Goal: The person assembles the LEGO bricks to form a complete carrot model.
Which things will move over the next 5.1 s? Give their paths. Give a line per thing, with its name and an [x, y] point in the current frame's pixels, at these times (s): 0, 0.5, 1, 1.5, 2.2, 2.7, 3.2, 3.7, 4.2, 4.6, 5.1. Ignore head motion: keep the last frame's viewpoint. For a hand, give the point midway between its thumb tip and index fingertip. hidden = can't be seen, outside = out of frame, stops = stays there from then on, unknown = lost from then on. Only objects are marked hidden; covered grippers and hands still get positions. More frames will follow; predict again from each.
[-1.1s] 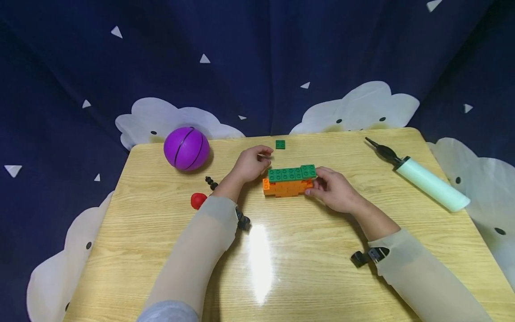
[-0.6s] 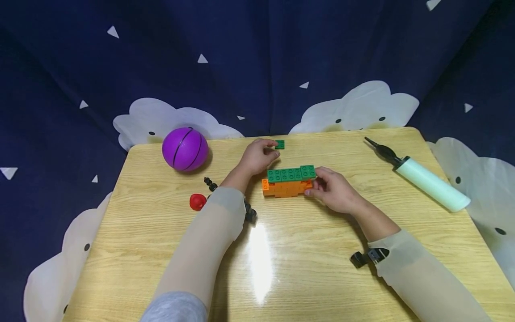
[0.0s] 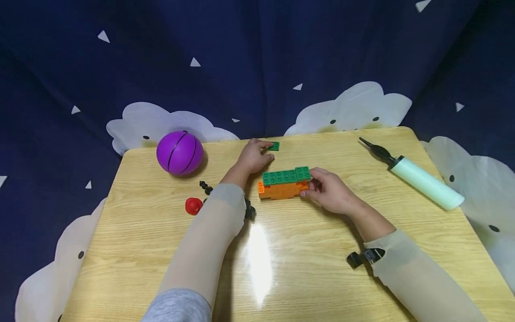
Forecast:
small green square LEGO brick: [274, 146] [268, 156] [265, 157] [264, 158] [260, 161] [258, 163] [254, 167] [254, 171] [256, 176] [260, 178] [261, 178]
left hand: [275, 150] [268, 158] [264, 158] [266, 157] [262, 160] [261, 162] [259, 166] [257, 171] [261, 175] [265, 178] [268, 179]

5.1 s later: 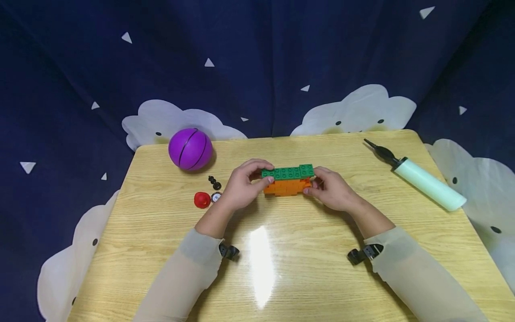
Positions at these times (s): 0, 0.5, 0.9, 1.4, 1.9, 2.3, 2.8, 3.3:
small green square LEGO brick: [268, 174] [268, 174] [267, 174] [267, 172] [266, 172] [262, 167] stops
left hand: [275, 175] [275, 173] [275, 174] [269, 178] [267, 184] [265, 185] [267, 187] [268, 190]

